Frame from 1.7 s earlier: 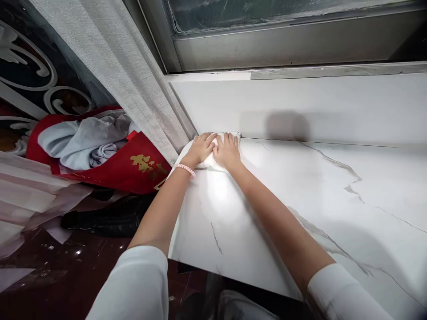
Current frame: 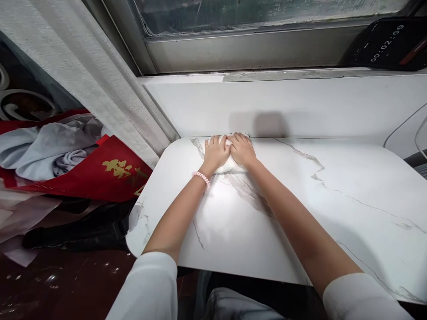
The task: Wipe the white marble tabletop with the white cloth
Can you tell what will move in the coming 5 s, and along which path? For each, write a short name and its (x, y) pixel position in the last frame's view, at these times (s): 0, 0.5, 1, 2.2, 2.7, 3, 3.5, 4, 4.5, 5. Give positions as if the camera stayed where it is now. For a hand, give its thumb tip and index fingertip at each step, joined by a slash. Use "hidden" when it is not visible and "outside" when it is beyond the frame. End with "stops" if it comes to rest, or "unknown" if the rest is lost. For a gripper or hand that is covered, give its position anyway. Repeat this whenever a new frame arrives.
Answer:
folded white cloth: (228, 155) (240, 177) (271, 244) (288, 166) (313, 213) (315, 212) (316, 157) (330, 188) (393, 273) (389, 193)
left hand: (226, 145)/(226, 137) (238, 166)/(238, 154) (274, 238)/(270, 209) (293, 164)/(287, 148) (333, 234)/(316, 188) (327, 245)/(323, 187) (335, 170)/(321, 141) (366, 210)/(338, 167) outside/(404, 238) outside/(392, 173)
right hand: (234, 145)/(227, 138) (243, 166)/(240, 155) (277, 235)/(270, 208) (293, 160)/(290, 149) (320, 215)/(315, 189) (313, 214)/(316, 185) (323, 154)/(318, 141) (341, 185)/(333, 167) (407, 274)/(397, 234) (399, 187)/(385, 169)

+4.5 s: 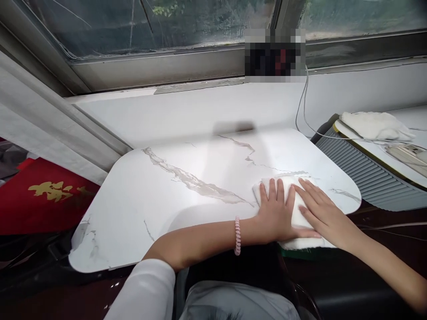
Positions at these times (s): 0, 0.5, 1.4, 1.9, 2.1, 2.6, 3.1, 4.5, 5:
folded white cloth: (292, 212) (295, 160) (306, 161) (306, 205) (290, 191) (263, 145) (259, 147) (217, 151) (205, 198)
left hand: (325, 236)/(295, 186) (311, 169)/(294, 145) (322, 162)/(307, 148) (318, 207)/(304, 183) (292, 186)/(291, 171) (262, 139)/(263, 132) (258, 143)/(258, 135) (215, 143)/(215, 137) (205, 192)/(203, 177)
right hand: (299, 209)/(292, 185) (299, 154)/(292, 144) (313, 161)/(308, 149) (315, 209)/(311, 184) (297, 189)/(294, 173) (265, 142)/(264, 133) (262, 145)/(261, 136) (218, 144)/(216, 137) (208, 194)/(204, 177)

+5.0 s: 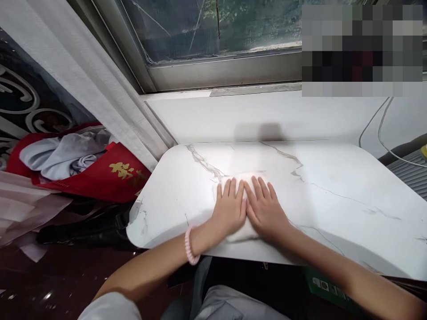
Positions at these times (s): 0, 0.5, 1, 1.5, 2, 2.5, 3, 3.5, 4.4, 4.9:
folded white cloth: (243, 205) (213, 206) (199, 158) (182, 162) (179, 206) (189, 213) (217, 157) (231, 187) (256, 162) (260, 161)
left hand: (244, 199)/(242, 183) (209, 199)/(208, 183) (197, 150)/(199, 142) (179, 157)/(181, 149) (176, 199)/(179, 183) (186, 204)/(191, 187) (212, 150)/(214, 147) (229, 180)/(229, 168) (255, 154)/(257, 146) (261, 153)/(261, 144)
right hand: (247, 202)/(244, 183) (213, 204)/(211, 185) (202, 152)/(200, 146) (181, 160)/(182, 151) (173, 206)/(178, 186) (185, 215)/(192, 192) (218, 152)/(218, 144) (235, 183)/(232, 168) (260, 152)/(256, 149) (266, 151)/(260, 146)

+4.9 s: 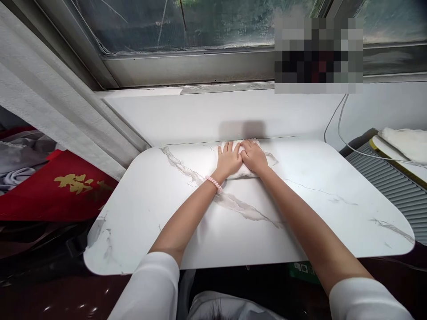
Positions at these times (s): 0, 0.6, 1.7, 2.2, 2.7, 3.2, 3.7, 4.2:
folded white cloth: (240, 160) (260, 229) (265, 160) (290, 224) (294, 188) (292, 153) (294, 166) (348, 231)
left hand: (239, 152)/(239, 144) (264, 224)/(260, 199) (266, 154)/(265, 144) (296, 219)/(290, 194) (303, 184)/(298, 169) (296, 147)/(294, 139) (301, 159)/(295, 149) (358, 228)/(344, 201)
right hand: (245, 150)/(239, 146) (266, 217)/(259, 196) (271, 152)/(267, 143) (297, 214)/(289, 192) (304, 180)/(297, 167) (298, 145)/(291, 138) (302, 158)/(295, 150) (355, 224)/(341, 203)

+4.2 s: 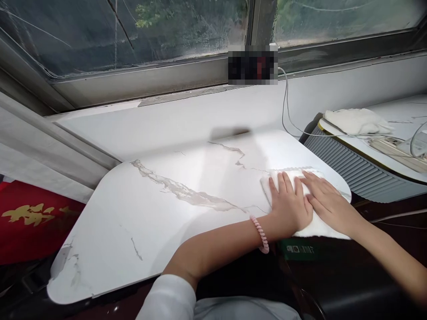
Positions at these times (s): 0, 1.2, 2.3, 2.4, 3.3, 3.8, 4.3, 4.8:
folded white cloth: (303, 203) (276, 143) (265, 196) (259, 183) (242, 163) (231, 224) (216, 173) (209, 155)
left hand: (308, 198)/(296, 178) (276, 136)/(274, 130) (270, 186)/(262, 170) (263, 172)/(256, 160) (241, 156)/(240, 147) (232, 217)/(230, 195) (211, 165)/(210, 155) (204, 147)/(205, 140)
right hand: (308, 195)/(297, 180) (279, 133)/(273, 130) (271, 183)/(261, 172) (265, 171)/(255, 162) (245, 155)/(242, 146) (234, 218)/(228, 196) (216, 165)/(214, 155) (211, 147)/(208, 141)

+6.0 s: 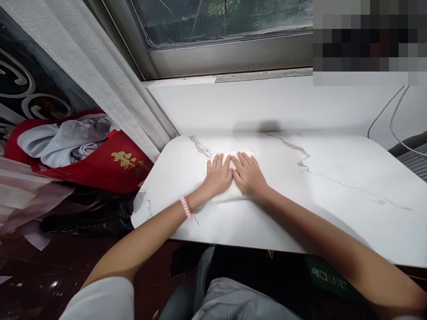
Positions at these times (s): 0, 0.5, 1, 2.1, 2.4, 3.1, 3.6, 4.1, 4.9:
folded white cloth: (231, 176) (224, 146) (207, 185) (187, 148) (184, 153) (186, 219) (215, 156) (225, 148) (248, 221)
left hand: (229, 168)/(229, 157) (223, 138)/(224, 130) (206, 180)/(204, 166) (185, 138)/(187, 133) (182, 146)/(182, 139) (188, 212)/(186, 192) (214, 149)/(212, 140) (223, 141)/(222, 133) (249, 212)/(247, 191)
right hand: (236, 170)/(231, 158) (227, 138)/(225, 132) (209, 182)/(206, 166) (187, 139)/(187, 134) (184, 148)/(183, 140) (190, 218)/(185, 195) (218, 147)/(213, 141) (227, 141)/(224, 135) (255, 212)/(246, 192)

